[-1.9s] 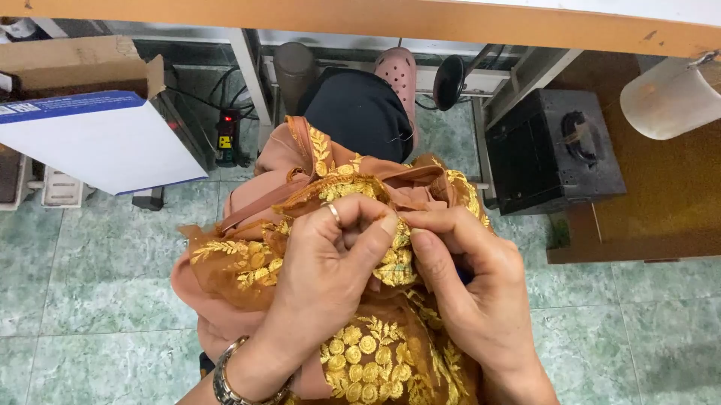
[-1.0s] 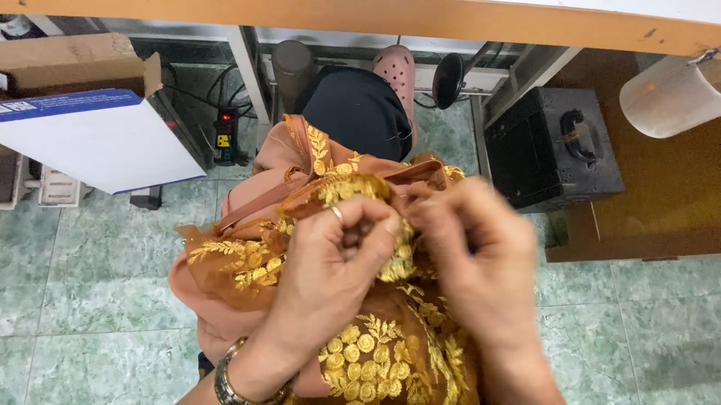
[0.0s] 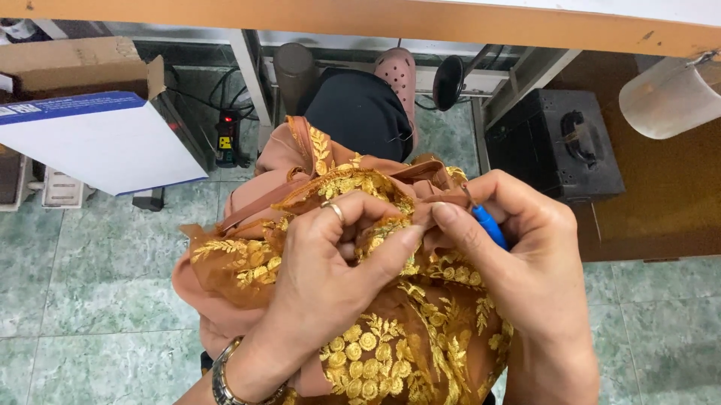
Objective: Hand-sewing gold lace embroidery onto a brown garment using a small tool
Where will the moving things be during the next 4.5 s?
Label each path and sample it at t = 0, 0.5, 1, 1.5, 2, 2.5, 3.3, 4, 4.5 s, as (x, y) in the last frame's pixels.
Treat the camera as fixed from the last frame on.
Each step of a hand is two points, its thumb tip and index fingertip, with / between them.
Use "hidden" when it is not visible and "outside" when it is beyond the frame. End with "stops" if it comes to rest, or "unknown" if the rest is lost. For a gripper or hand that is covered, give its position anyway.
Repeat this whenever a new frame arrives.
blue seam ripper: (488, 225) (482, 286) (468, 276) (466, 276) (467, 279) (448, 266) (495, 221) (476, 272) (476, 272)
left hand: (414, 231)/(401, 230) (396, 213)/(396, 228) (393, 214)/(395, 228) (398, 219)/(397, 230) (393, 218)/(398, 229) (407, 238)/(411, 244) (399, 224)/(400, 233) (394, 212)/(398, 232) (396, 218)/(399, 233)
right hand: (435, 210)/(437, 210) (433, 242)/(405, 217) (423, 238)/(408, 207) (421, 236)/(405, 211) (421, 239)/(403, 212) (413, 224)/(421, 248) (444, 198)/(445, 208) (428, 235)/(408, 203) (425, 236)/(408, 208)

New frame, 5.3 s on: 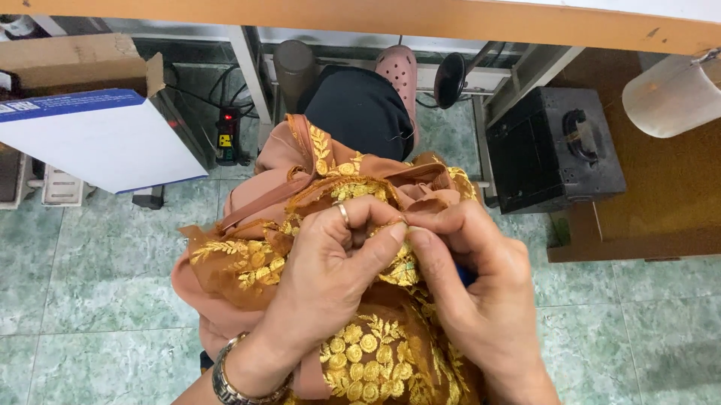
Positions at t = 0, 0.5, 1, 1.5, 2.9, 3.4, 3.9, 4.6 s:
blue seam ripper: (464, 273) (482, 236) (478, 235) (491, 272) (487, 279) (487, 273) stops
left hand: (403, 225)/(411, 238) (403, 226)/(407, 227) (423, 238)/(412, 235) (402, 215)/(406, 226) (400, 229)/(403, 224) (403, 232)/(406, 224) stops
right hand: (416, 236)/(412, 234) (421, 238)/(425, 177) (426, 220)/(428, 225) (437, 236)/(415, 202) (431, 246)/(408, 209) (431, 241)/(411, 210) (432, 241)/(411, 211) (429, 240)/(413, 217)

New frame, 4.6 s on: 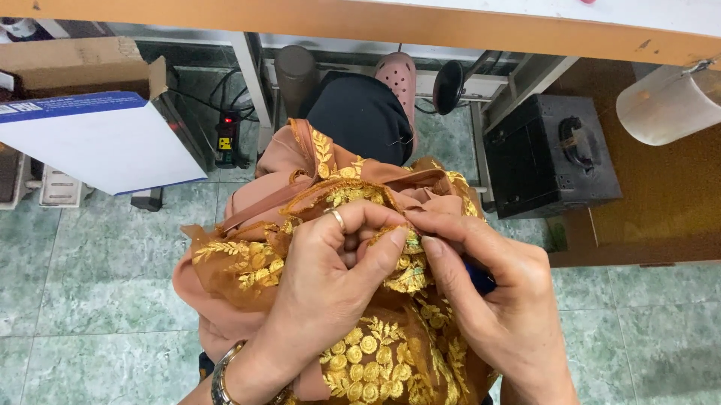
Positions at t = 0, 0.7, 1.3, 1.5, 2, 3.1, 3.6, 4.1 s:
blue seam ripper: (480, 277) (466, 260) (482, 234) (480, 238) (480, 242) (480, 289) stops
left hand: (403, 234)/(407, 232) (413, 247)/(420, 259) (408, 235)/(408, 245) (420, 237)/(414, 239) (414, 237)/(418, 235) (403, 227)/(406, 229) stops
right hand: (429, 243)/(414, 221) (422, 223)/(439, 257) (427, 224)/(437, 236) (431, 223)/(434, 235) (432, 224)/(436, 235) (432, 251)/(415, 216) stops

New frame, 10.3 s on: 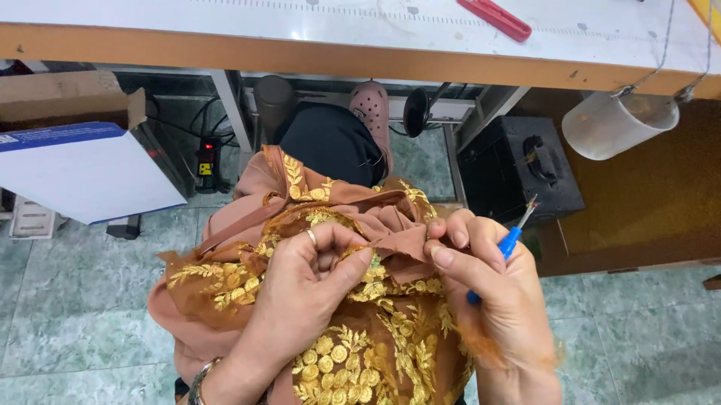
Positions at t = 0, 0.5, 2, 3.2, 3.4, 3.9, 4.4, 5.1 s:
brown garment with gold lace embroidery: (338, 315) (336, 332) (310, 317) (320, 324) (322, 314) (327, 303) stops
blue seam ripper: (507, 245) (428, 287) (430, 259) (462, 229) (431, 260) (447, 244) (457, 243) (457, 245)
left hand: (371, 253)/(368, 259) (375, 259)/(378, 258) (280, 215)/(303, 225) (375, 240)/(356, 224) (381, 216)/(378, 210) (356, 157)/(347, 157) (366, 169)/(359, 178) (354, 163)/(348, 176)
right hand: (434, 259)/(496, 277) (385, 278)/(397, 246) (393, 253)/(396, 255) (412, 215)/(416, 188) (381, 265)/(394, 226) (405, 237)/(410, 243) (415, 236)/(419, 243) (418, 236)/(423, 245)

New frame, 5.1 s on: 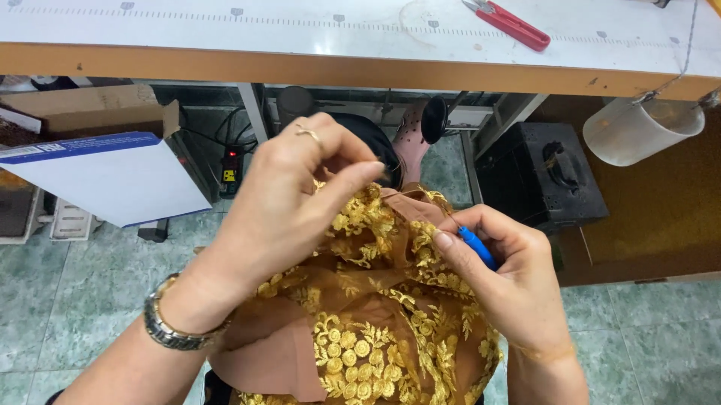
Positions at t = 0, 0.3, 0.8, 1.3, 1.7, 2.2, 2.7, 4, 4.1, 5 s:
brown garment with gold lace embroidery: (349, 301) (347, 301) (346, 298) (347, 297) (347, 298) (347, 296) (349, 298) (379, 228) (374, 224) (341, 298)
blue seam ripper: (475, 246) (475, 247) (457, 245) (463, 247) (458, 247) (456, 248) (458, 250) outside outside hidden
red thread snips: (510, 25) (510, 25) (510, 25) (510, 25) (510, 25) (510, 25) (510, 25) (510, 25) (510, 25) (461, 189)
left hand: (378, 167)/(372, 180) (391, 230)/(378, 205) (386, 176)/(378, 188) (413, 205)/(419, 219) (403, 212)/(394, 199) (375, 154)/(365, 165) (374, 164)/(371, 171) (371, 198)/(350, 215) (368, 201)/(361, 212) (356, 175)/(356, 189)
right hand: (437, 238)/(442, 247) (437, 238)/(441, 245) (412, 239)/(423, 243) (417, 243)/(423, 246) (416, 244)/(423, 247) (417, 247)/(427, 253) (417, 249)/(428, 255) outside outside (432, 207)/(410, 183)

